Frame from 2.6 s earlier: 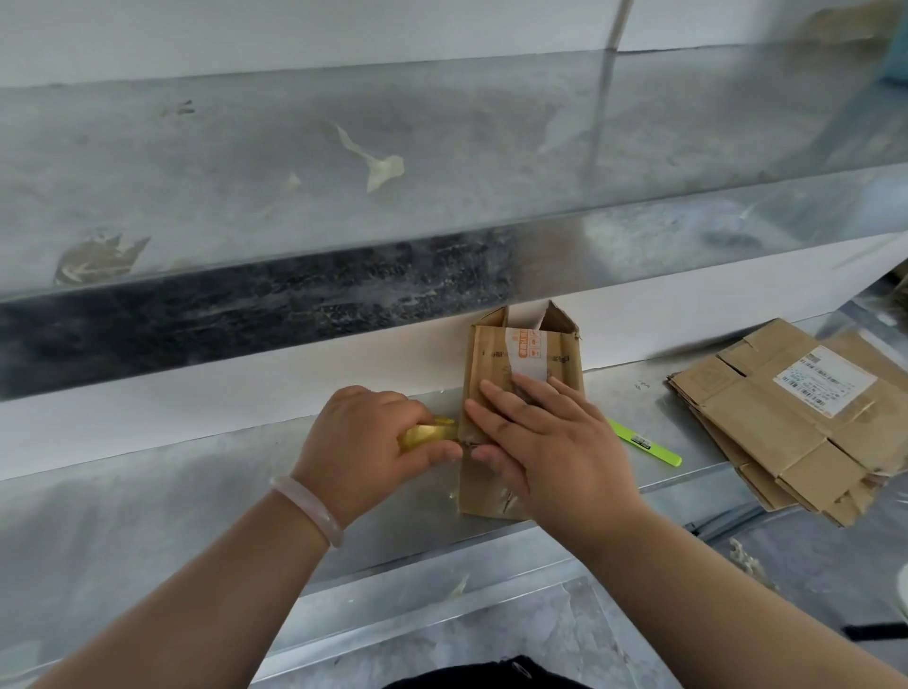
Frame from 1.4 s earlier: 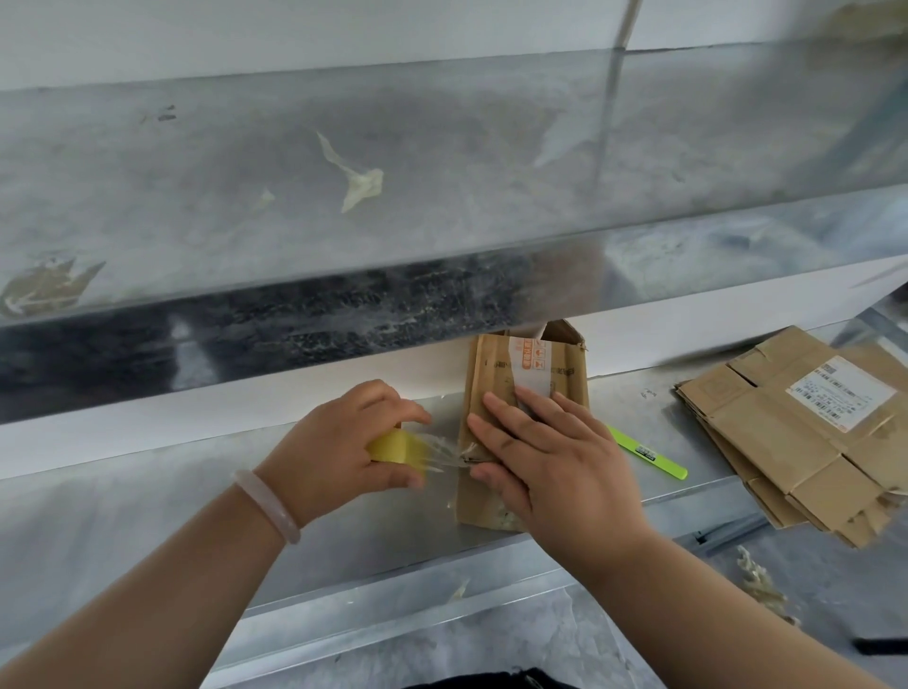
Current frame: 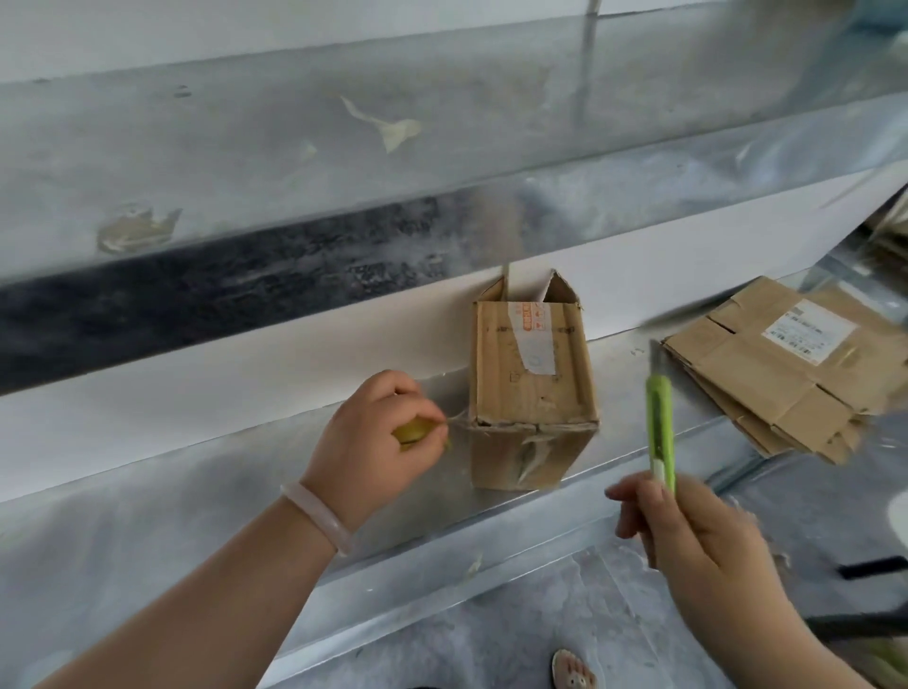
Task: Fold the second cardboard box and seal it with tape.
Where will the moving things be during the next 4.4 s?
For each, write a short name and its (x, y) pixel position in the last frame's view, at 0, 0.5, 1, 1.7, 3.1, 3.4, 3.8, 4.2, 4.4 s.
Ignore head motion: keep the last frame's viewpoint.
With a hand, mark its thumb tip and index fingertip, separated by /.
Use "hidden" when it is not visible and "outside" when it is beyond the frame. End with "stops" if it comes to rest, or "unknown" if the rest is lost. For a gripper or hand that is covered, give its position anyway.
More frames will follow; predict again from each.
narrow cardboard box with printed logo: (532, 386) (532, 386) (532, 386) (532, 386) (556, 376) (563, 375) (589, 393) (634, 425) (605, 438)
yellow tape roll: (416, 430) (413, 447) (417, 454) (351, 434) (386, 472) stops
green utility knife: (661, 430) (461, 470) (455, 450) (591, 510) (741, 381) (741, 381) (741, 381) (741, 381) hidden
left hand: (446, 430)/(442, 422) (440, 431)/(436, 427) (441, 428)/(438, 425) (372, 427)/(371, 430) (536, 395)/(482, 356) (524, 397)/(495, 359) (606, 414)/(549, 367) (548, 390)/(491, 364) (490, 401)/(484, 417)
right hand: (628, 474)/(601, 491) (482, 511)/(460, 430) (501, 519)/(477, 420) (613, 533)/(582, 487) (581, 382)/(570, 336) (597, 381)/(575, 343) (638, 396)/(609, 343) (660, 410)/(650, 329) (658, 410)/(645, 331)

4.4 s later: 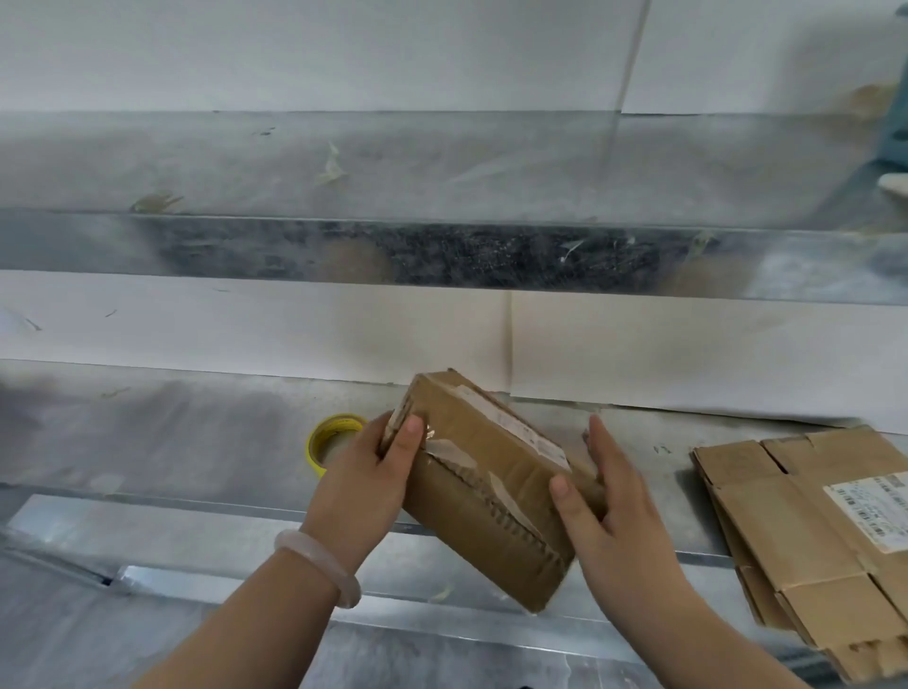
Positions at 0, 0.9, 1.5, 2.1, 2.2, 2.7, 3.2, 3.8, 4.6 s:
narrow cardboard box with printed logo: (494, 483) (478, 458) (481, 472) (479, 474) (480, 475) (482, 466) (487, 468) (488, 472) (483, 466)
left hand: (414, 411)/(420, 427) (423, 423)/(402, 404) (433, 420)/(399, 379) (466, 458)/(460, 425) (474, 473)/(472, 431) (461, 485)/(441, 404) (478, 428)/(417, 373) (431, 420)/(400, 394) (386, 513)/(402, 447)
right hand: (551, 478)/(585, 406) (535, 420)/(545, 404) (534, 427)/(568, 386) (495, 461)/(499, 402) (486, 474)/(495, 427) (508, 517)/(518, 405) (497, 431)/(554, 379) (541, 425)/(536, 423) (573, 511)/(570, 445)

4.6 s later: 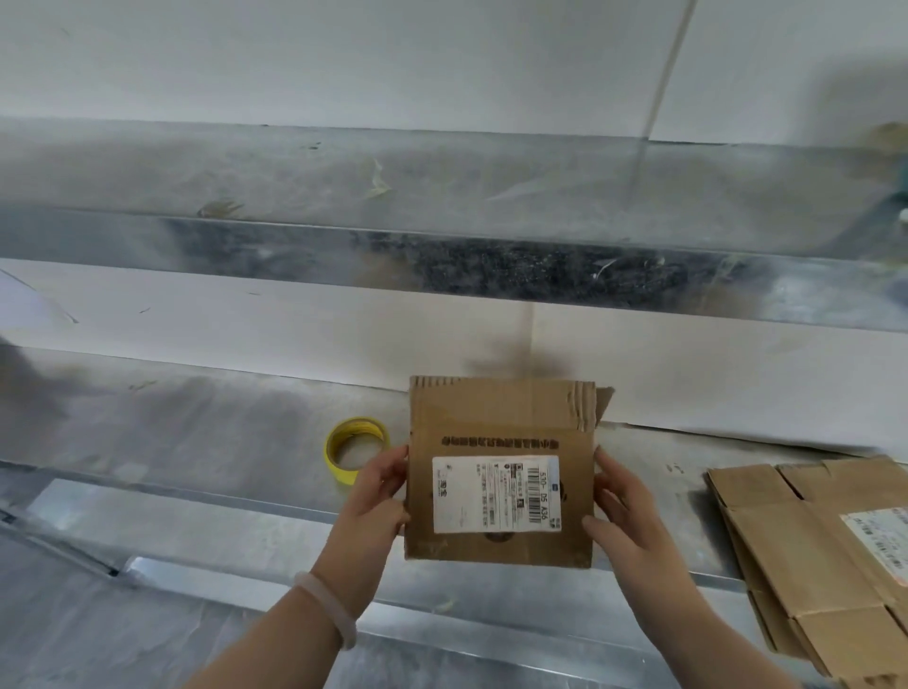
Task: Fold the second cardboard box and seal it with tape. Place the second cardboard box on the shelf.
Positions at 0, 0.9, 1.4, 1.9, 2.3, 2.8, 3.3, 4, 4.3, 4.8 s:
narrow cardboard box with printed logo: (501, 473) (510, 468) (512, 473) (513, 451) (384, 419) (109, 469) (20, 412) (9, 392) (14, 377) (14, 377)
left hand: (404, 514)/(422, 450) (476, 467)/(458, 412) (443, 482)/(433, 418) (432, 413)/(435, 414) (163, 423)/(183, 424) outside outside outside outside outside/(64, 434)
right hand: (588, 522)/(587, 457) (607, 437)/(595, 456) (614, 451)/(605, 456) (611, 447)/(606, 445) (453, 394)/(434, 404) (45, 397)/(49, 415) outside outside outside outside/(88, 457)

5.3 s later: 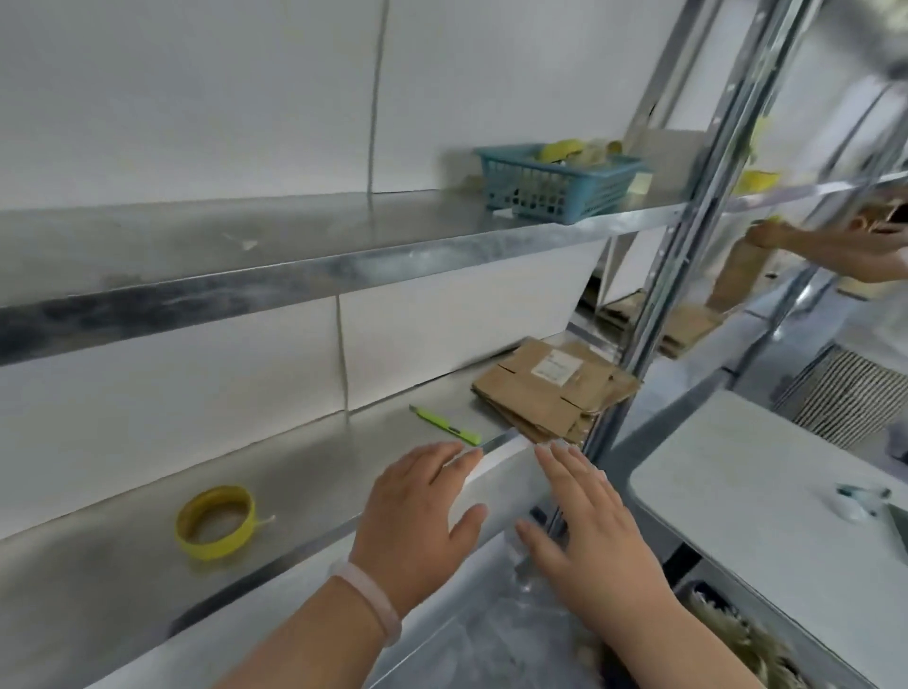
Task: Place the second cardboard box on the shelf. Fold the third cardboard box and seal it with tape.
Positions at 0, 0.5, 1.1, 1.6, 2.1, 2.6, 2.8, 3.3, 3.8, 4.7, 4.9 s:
cardboard box with white shipping label: (546, 386) (546, 386) (542, 384) (542, 365) (486, 363) (405, 394) (404, 397) (402, 405) (390, 412) (388, 409) (393, 426)
left hand: (482, 504)/(477, 455) (532, 408)/(527, 387) (528, 400)/(497, 405) (505, 383)/(492, 378) (429, 389)/(421, 359) (341, 400)/(350, 396) (353, 408)/(354, 403) (365, 413)/(343, 386) (342, 416)/(349, 396) (351, 411)/(337, 386) (356, 436)/(342, 414)
right hand: (517, 510)/(544, 434) (569, 390)/(573, 377) (582, 369)/(578, 364) (572, 344)/(570, 337) (518, 364)/(514, 345) (439, 416)/(434, 364) (433, 400)/(423, 381) (425, 402)/(408, 349) (404, 386)/(382, 374) (408, 387)/(395, 370) (409, 403)/(395, 386)

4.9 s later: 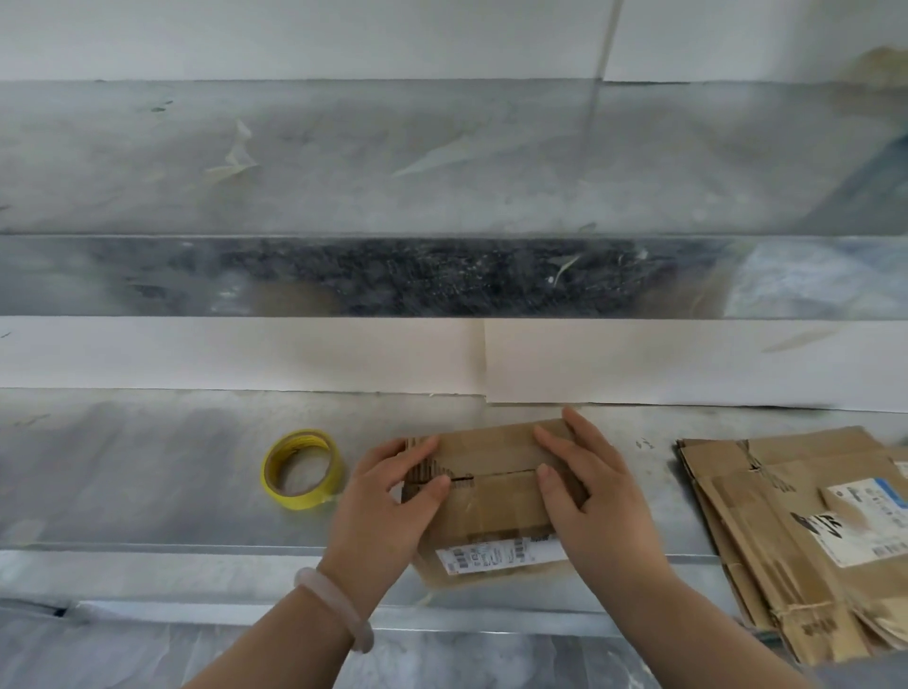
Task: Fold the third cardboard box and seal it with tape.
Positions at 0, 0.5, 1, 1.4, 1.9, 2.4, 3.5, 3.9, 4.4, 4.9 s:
yellow tape roll: (302, 470) (302, 470) (304, 469) (451, 437) (498, 456) (492, 454) (484, 443) (467, 441) (483, 444) (481, 448)
left hand: (444, 475)/(438, 435) (444, 459)/(440, 426) (302, 533)/(310, 496) (443, 416)/(458, 420) (516, 432)/(528, 445) (529, 420)/(515, 442) (518, 422)/(473, 442) (485, 424)/(475, 435) (513, 446)/(488, 455) (514, 450)/(485, 457)
right hand: (537, 467)/(527, 430) (515, 477)/(517, 426) (501, 489)/(509, 455) (501, 489)/(508, 464) (533, 435)/(528, 447) (550, 417)/(543, 438) (586, 440)/(577, 452) (585, 438)/(585, 437) (591, 468)/(585, 475) (544, 478)/(539, 483)

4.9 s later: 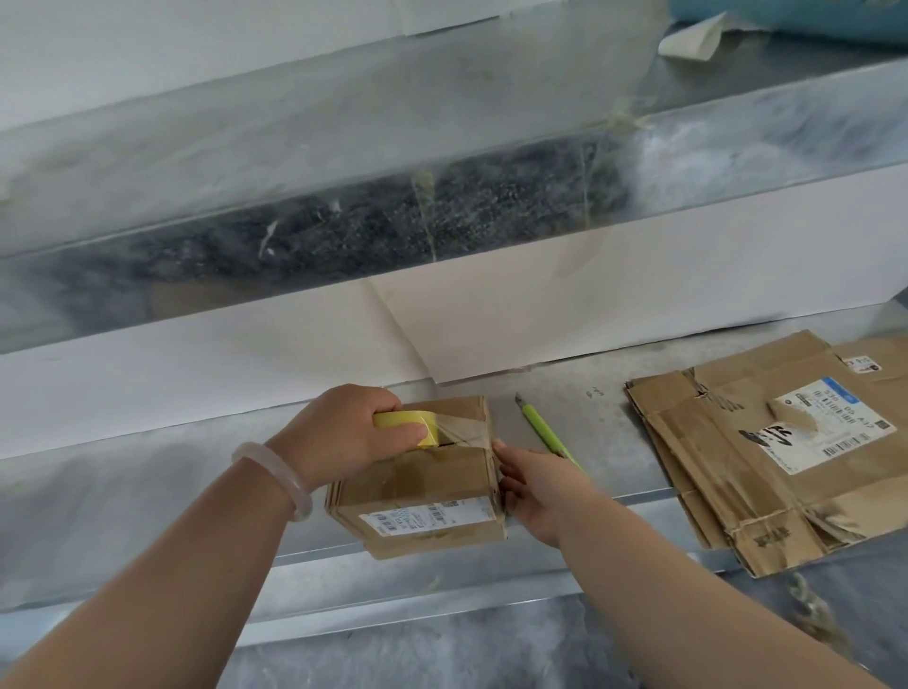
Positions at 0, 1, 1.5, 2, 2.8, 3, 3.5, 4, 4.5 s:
yellow tape roll: (404, 429) (391, 429) (331, 432) (275, 458) (308, 487) (306, 488) (295, 485) (302, 485) (288, 482)
cardboard box with white shipping label: (421, 483) (407, 487) (393, 481) (385, 477) (377, 478) (376, 478) (373, 475) (366, 471) (374, 466)
left hand: (429, 425)/(404, 438) (405, 413)/(378, 437) (349, 409)/(319, 428) (306, 427)/(268, 453) (328, 450)/(314, 473) (328, 452)/(314, 473) (310, 473)/(314, 453) (323, 477)/(332, 449) (307, 485)/(311, 457)
right hand: (486, 446)/(487, 451) (440, 463)/(449, 397) (442, 467)/(445, 402) (441, 466)/(447, 401) (403, 495)/(425, 433) (395, 502)/(395, 446) stops

